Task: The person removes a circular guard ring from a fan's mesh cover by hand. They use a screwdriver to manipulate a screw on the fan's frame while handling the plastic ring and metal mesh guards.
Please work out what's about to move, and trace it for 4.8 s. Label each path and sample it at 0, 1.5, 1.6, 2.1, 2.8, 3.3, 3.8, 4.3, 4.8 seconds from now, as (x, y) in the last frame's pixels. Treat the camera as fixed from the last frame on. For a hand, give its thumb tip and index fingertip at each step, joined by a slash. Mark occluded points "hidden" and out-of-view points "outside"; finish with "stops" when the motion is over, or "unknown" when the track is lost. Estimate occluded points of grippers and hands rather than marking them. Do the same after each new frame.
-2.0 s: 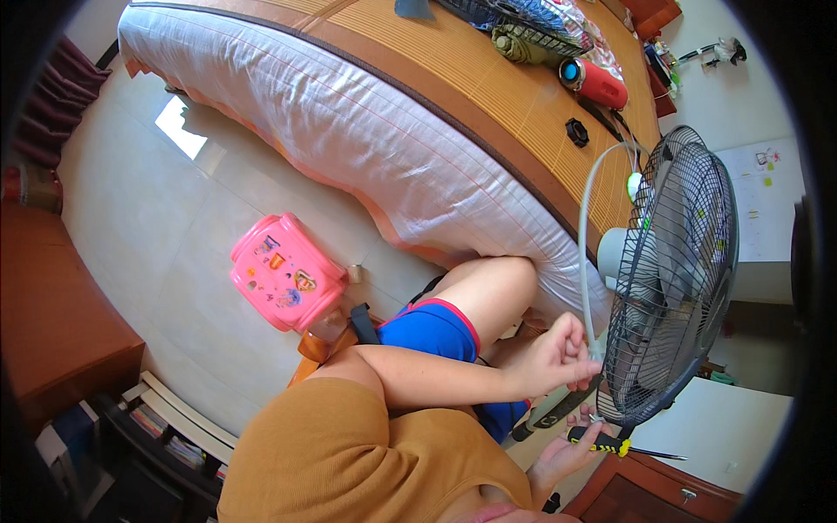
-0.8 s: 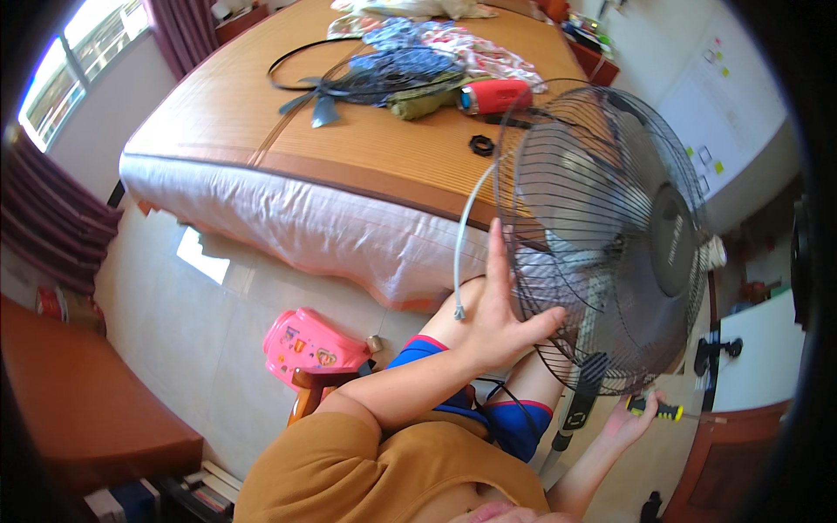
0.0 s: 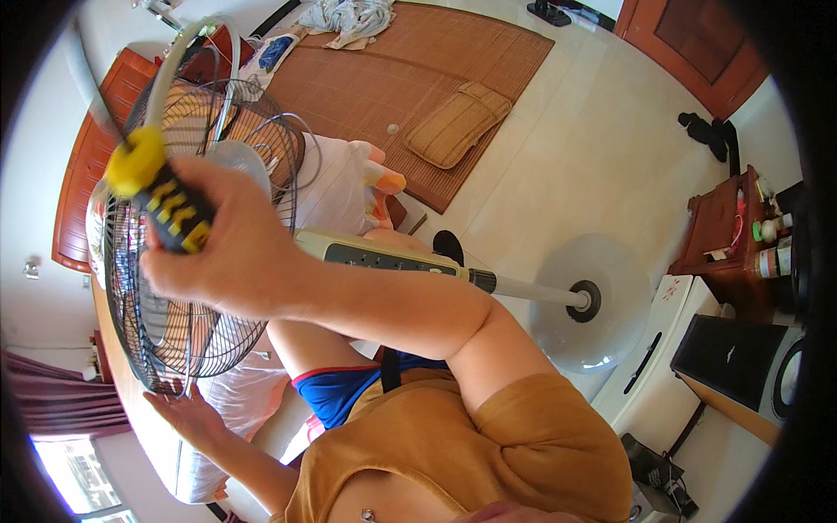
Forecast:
black wire front fan guard: (146, 248) (97, 364) (96, 380) (134, 373) (148, 361) (147, 372) stops
pale plastic guard ring: (177, 55) (199, 118) (193, 147) (188, 130) (216, 350) (197, 144) (203, 157) (251, 148) (248, 156)
yellow and black screwdriver: (135, 163) (215, 163) (231, 144) (226, 124) (248, 112) (240, 135) (280, 245) (318, 240) (333, 248)
small metal screw: hidden hidden hidden hidden hidden hidden (241, 316) (261, 311) (273, 306)
left hand: (155, 393)/(150, 384) (140, 445)/(125, 433) (145, 443)/(126, 436) (167, 419)/(151, 410) (172, 400)/(173, 389) (182, 404)/(187, 401) (259, 353)/(243, 337) (270, 322)/(261, 317) (276, 316)/(268, 315)
right hand: (150, 269)/(154, 225) (203, 250)/(211, 231) (214, 229)/(221, 216) (233, 200)/(232, 183) (259, 178)/(252, 155) (248, 202)/(242, 178) (249, 308)/(240, 277) (266, 304)/(264, 273) (281, 303)/(276, 269)

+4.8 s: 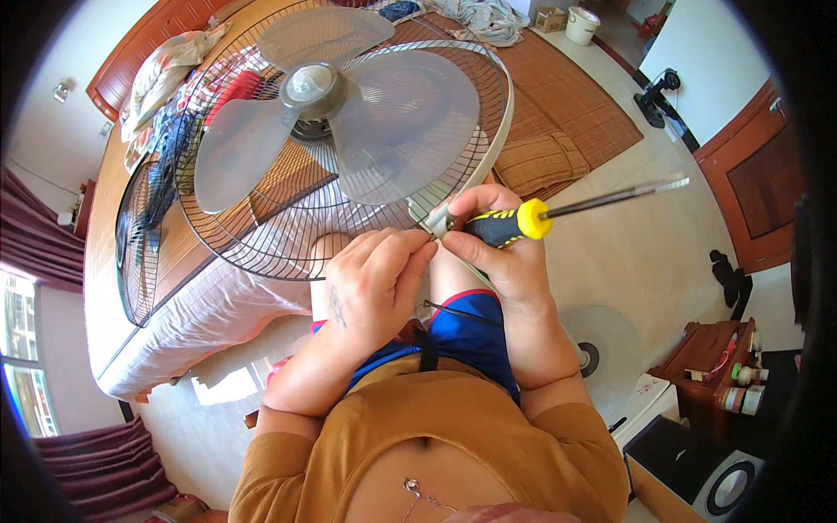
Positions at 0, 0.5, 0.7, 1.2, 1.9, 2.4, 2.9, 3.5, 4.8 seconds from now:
pale plastic guard ring: (509, 98) (511, 106) (511, 106) (503, 100) (496, 105) (255, 256) (258, 226) (292, 199) (297, 195)
yellow and black screwdriver: (539, 218) (548, 221) (549, 222) (534, 245) (541, 224) (553, 208) (563, 201) (570, 149) (615, 155)
small metal screw: (433, 237) (429, 237) (429, 235) hidden hidden hidden hidden hidden (222, 203)
left hand: (427, 249)/(422, 243) (422, 250)/(418, 243) (418, 251)/(414, 243) (425, 252)/(420, 255) (436, 257)/(427, 225) (442, 259)/(432, 226) (438, 252)/(430, 235) (435, 239)/(426, 227) (218, 206)/(216, 205)
right hand: (448, 238)/(457, 204) (452, 238)/(454, 203) (453, 233)/(455, 198) (445, 249)/(446, 215) (442, 241)/(454, 228) (476, 232)/(481, 212) (485, 212)/(493, 192) (501, 181)/(504, 171) (586, 144)/(580, 144)

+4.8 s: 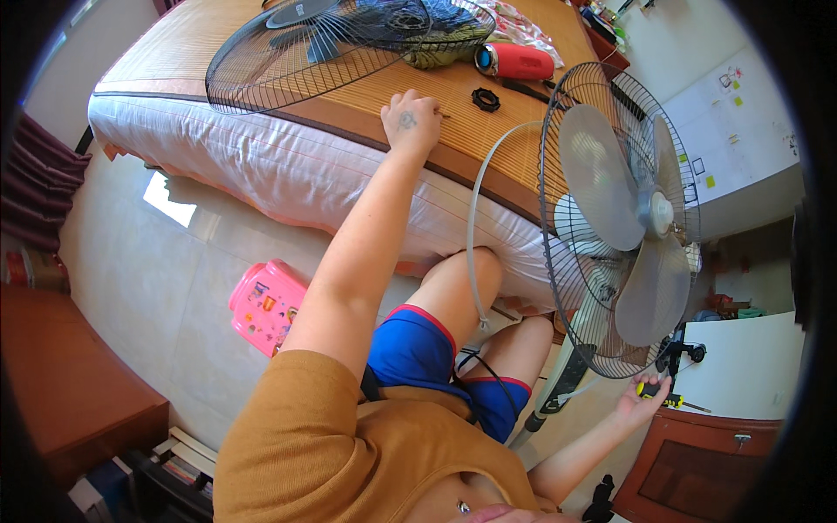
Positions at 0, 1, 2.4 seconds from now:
pale plastic guard ring: (479, 180) hidden (468, 118)
yellow and black screwdriver: (674, 400) (504, 115) hidden
left hand: (438, 114)/(436, 110) (448, 112)/(450, 112) (429, 112)/(432, 87)
right hand: (669, 382)/(665, 377) (497, 146)/(520, 138) (563, 414)/(571, 408)

